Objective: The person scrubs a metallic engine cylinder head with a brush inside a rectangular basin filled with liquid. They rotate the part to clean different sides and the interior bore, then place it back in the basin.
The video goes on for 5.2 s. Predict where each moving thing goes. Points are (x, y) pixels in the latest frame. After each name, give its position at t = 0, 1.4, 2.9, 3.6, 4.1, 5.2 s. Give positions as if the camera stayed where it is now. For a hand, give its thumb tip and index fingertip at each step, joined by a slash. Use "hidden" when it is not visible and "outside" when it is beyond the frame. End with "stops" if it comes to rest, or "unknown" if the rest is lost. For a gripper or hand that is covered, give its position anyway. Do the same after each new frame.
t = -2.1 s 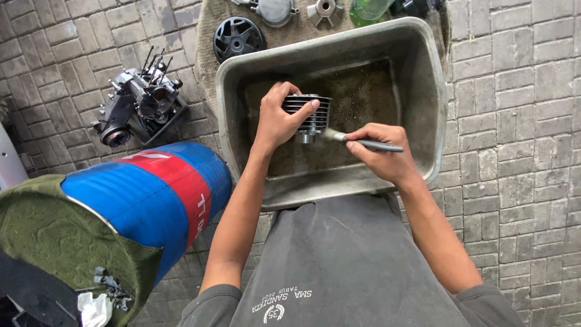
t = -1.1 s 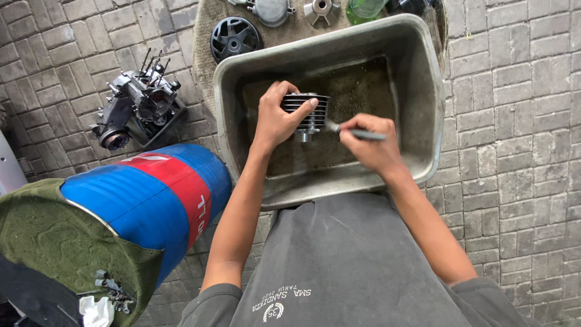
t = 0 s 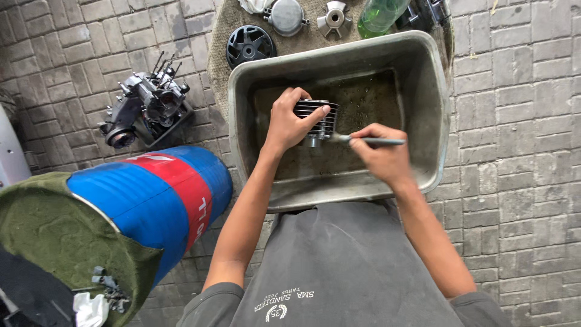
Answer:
gray-handled paintbrush: (365, 140) (368, 134) (371, 121) (376, 123) (376, 125) (373, 116)
left hand: (327, 110)/(309, 103) (327, 114)/(310, 107) (324, 111)/(307, 106) (315, 116)/(302, 110) (320, 103)/(309, 109) (324, 101)/(313, 108)
right hand: (353, 142)/(351, 138) (361, 136)/(356, 133) (359, 118)/(360, 119) (362, 118)/(364, 119) (354, 122)/(358, 121) (361, 115)/(362, 112)

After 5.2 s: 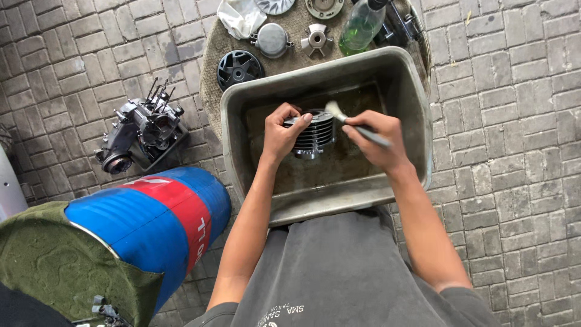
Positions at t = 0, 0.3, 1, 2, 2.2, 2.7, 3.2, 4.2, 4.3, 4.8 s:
gray-handled paintbrush: (358, 127) (376, 127) (371, 112) (365, 118) (363, 123) (364, 101) (368, 114) (363, 120) (367, 117) (374, 114)
right hand: (347, 126)/(347, 124) (361, 126)/(365, 123) (361, 114)/(361, 111) (351, 120)/(349, 119) (347, 125)/(346, 123) (359, 102)/(360, 97) (357, 113)/(355, 113) (350, 118)/(351, 121) (358, 117)/(359, 118) (364, 113)/(362, 113)

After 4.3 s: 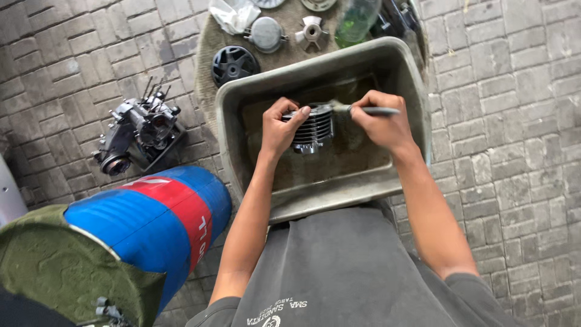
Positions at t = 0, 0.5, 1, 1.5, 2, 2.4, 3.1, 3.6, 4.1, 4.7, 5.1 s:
gray-handled paintbrush: (363, 110) (370, 106) (366, 112) (359, 114) (377, 102) (380, 114) (363, 119) (363, 102) (359, 118) (362, 114) (373, 107)
right hand: (354, 110)/(355, 112) (360, 106)/(358, 106) (352, 112)/(353, 110) (346, 115)/(345, 116) (373, 101)/(373, 98) (368, 113)/(369, 118) (352, 118)/(353, 119) (358, 103)/(360, 99) (346, 119)/(344, 118) (353, 112)/(353, 118) (368, 104)/(368, 101)

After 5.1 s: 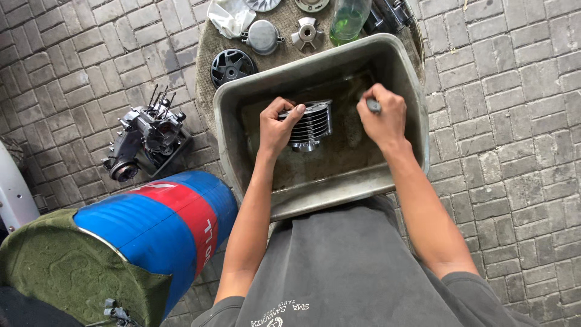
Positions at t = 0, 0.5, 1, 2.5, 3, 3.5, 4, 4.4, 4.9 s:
gray-handled paintbrush: (370, 104) (365, 124) (359, 126) (357, 123) (357, 126) (354, 121) (366, 101) (368, 124) (362, 124)
right hand: (365, 101)/(365, 98) (352, 123)/(350, 123) (343, 127)/(341, 127) (344, 123)/(344, 126) (339, 128)/(338, 130) (344, 120)/(343, 120) (359, 99)/(363, 93) (363, 121)/(355, 123) (358, 126)/(351, 125)

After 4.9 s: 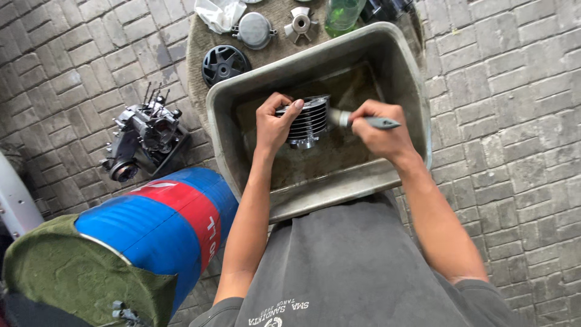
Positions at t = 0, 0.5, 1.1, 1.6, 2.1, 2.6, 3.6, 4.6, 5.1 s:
gray-handled paintbrush: (362, 121) (356, 131) (356, 136) (361, 134) (362, 110) (371, 112) (368, 101) (362, 109) (363, 115)
right hand: (358, 123)/(351, 123) (346, 134)/(345, 140) (348, 140)/(344, 144) (349, 136)/(344, 139) (351, 110)/(342, 114) (363, 113)/(357, 117) (362, 98)/(354, 100) (349, 107)/(348, 105) (350, 115)/(348, 116)

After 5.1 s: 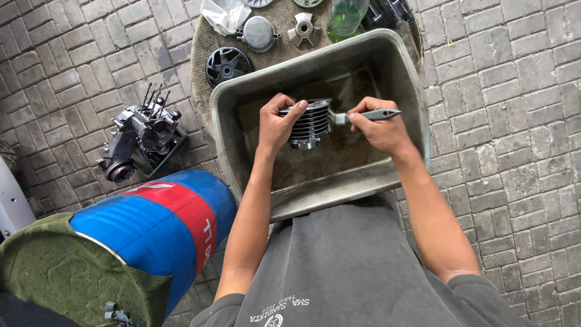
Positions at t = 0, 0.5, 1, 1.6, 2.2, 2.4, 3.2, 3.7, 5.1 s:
gray-handled paintbrush: (363, 116) (358, 119) (364, 119) (366, 111) (362, 113) (361, 112) (367, 116) (365, 102) (363, 114)
right hand: (351, 117)/(349, 117) (347, 119)/(347, 122) (349, 122)/(348, 121) (352, 112)/(352, 114) (348, 114)/(346, 116) (349, 115)/(348, 117) (360, 117)/(359, 118) (359, 102)/(356, 105) (350, 112)/(352, 110)

